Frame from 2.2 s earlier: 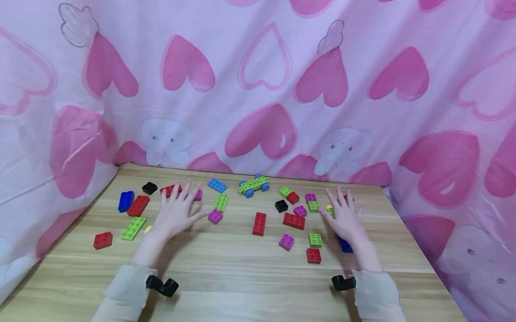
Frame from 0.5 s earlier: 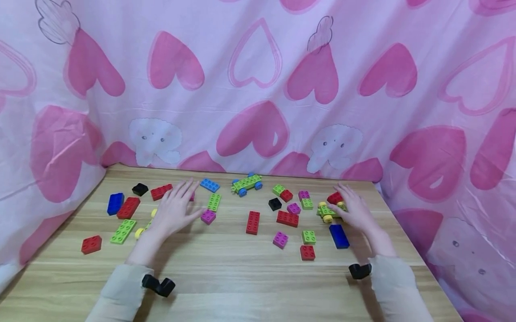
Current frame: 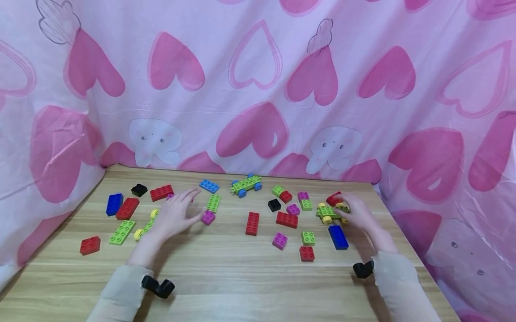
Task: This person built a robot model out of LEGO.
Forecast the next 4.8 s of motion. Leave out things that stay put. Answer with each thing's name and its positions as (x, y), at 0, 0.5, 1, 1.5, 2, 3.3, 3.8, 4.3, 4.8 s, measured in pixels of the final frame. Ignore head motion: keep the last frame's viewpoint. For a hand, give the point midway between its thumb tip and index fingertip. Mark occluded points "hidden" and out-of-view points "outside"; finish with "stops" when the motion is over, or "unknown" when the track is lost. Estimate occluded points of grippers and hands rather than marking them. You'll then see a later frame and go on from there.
green LEGO car base with yellow wheels: (332, 212) (332, 212) (332, 211) (332, 211) (332, 206) (261, 212) (241, 230) (233, 241) (228, 249)
right hand: (336, 205) (336, 210) (336, 213) (336, 213) (336, 208) (263, 212) (245, 229) (236, 239) (230, 245)

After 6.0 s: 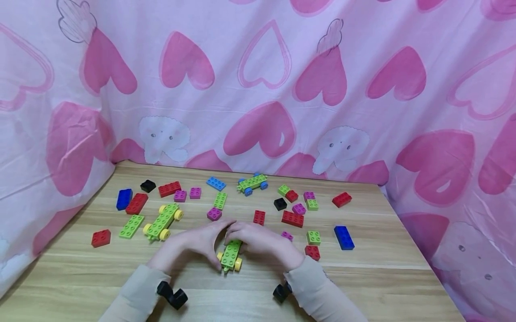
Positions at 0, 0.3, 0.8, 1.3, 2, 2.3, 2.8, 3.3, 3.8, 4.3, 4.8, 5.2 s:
right hand: (231, 248) (235, 244) (239, 238) (237, 248) (234, 250) (234, 248) (233, 246) (234, 225) (222, 218) (214, 216) stops

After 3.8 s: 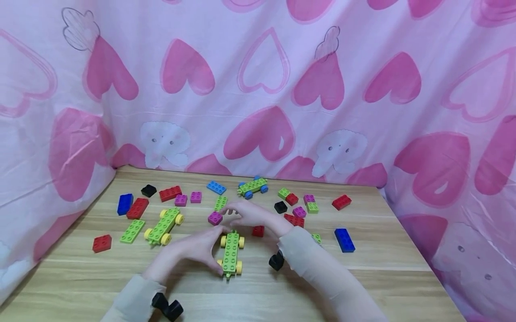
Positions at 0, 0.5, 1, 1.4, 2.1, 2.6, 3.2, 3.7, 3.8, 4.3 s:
magenta square LEGO brick: (214, 218) (214, 218) (215, 218) (219, 219) (227, 220) (231, 219) (235, 212) (238, 214) (237, 218) (235, 232)
right hand: (223, 221) (215, 219) (213, 221) (216, 222) (224, 224) (229, 223) (234, 215) (235, 215) (234, 219) (232, 235)

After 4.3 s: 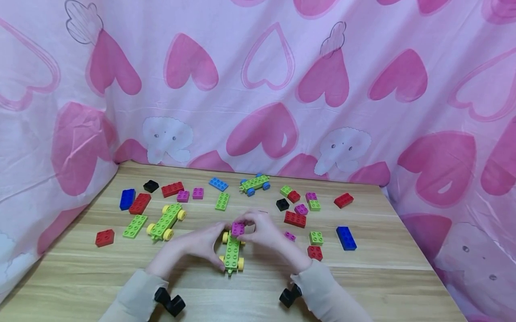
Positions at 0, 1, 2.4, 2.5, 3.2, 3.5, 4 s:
magenta square LEGO brick: (238, 229) (234, 237) stops

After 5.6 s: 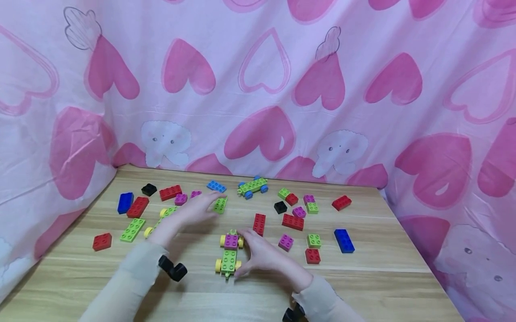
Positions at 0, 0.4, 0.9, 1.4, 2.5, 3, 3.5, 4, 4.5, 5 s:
lime green rectangular LEGO plate: (221, 204) (221, 204) (221, 204) (221, 204) (221, 205) (222, 206) (227, 210) (230, 224) (231, 235) (231, 238)
left hand: (223, 206) (224, 203) (225, 205) (226, 205) (223, 206) (225, 206) (230, 210) (234, 224) (235, 237) (235, 241)

